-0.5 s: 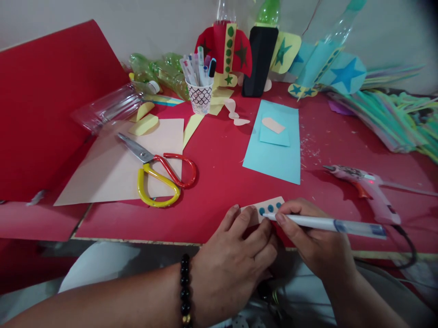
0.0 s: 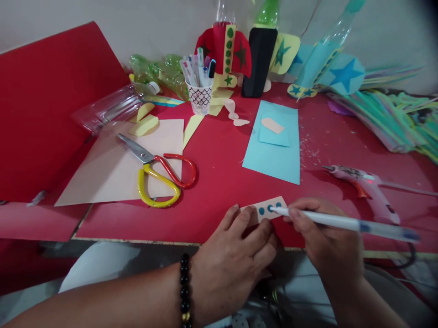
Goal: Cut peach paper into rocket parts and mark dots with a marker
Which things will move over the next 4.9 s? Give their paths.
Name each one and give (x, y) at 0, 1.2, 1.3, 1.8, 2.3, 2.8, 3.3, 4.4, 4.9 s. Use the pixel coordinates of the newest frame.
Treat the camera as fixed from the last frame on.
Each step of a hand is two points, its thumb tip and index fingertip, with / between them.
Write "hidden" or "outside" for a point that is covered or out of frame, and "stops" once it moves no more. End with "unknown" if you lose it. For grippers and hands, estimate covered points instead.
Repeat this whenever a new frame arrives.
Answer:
white marker with blue tip: (342, 222) (317, 223) (315, 223) (318, 222) (319, 222) (317, 222) stops
left hand: (274, 267)/(276, 237) (264, 267)/(271, 236) (264, 265)/(270, 236) (264, 265)/(270, 235) (265, 267)/(271, 236) stops
right hand: (292, 209)/(291, 210) (273, 213)/(274, 217) stops

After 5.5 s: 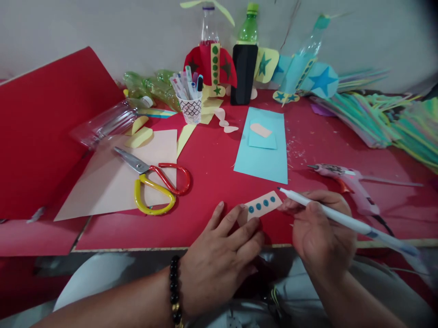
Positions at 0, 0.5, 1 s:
white marker with blue tip: (346, 220) (305, 222) (294, 221)
left hand: (260, 265)/(267, 238) (251, 266)/(264, 238) (250, 262)/(262, 236)
right hand: (309, 202)/(309, 196) (269, 215)/(269, 214) (257, 216)/(257, 219)

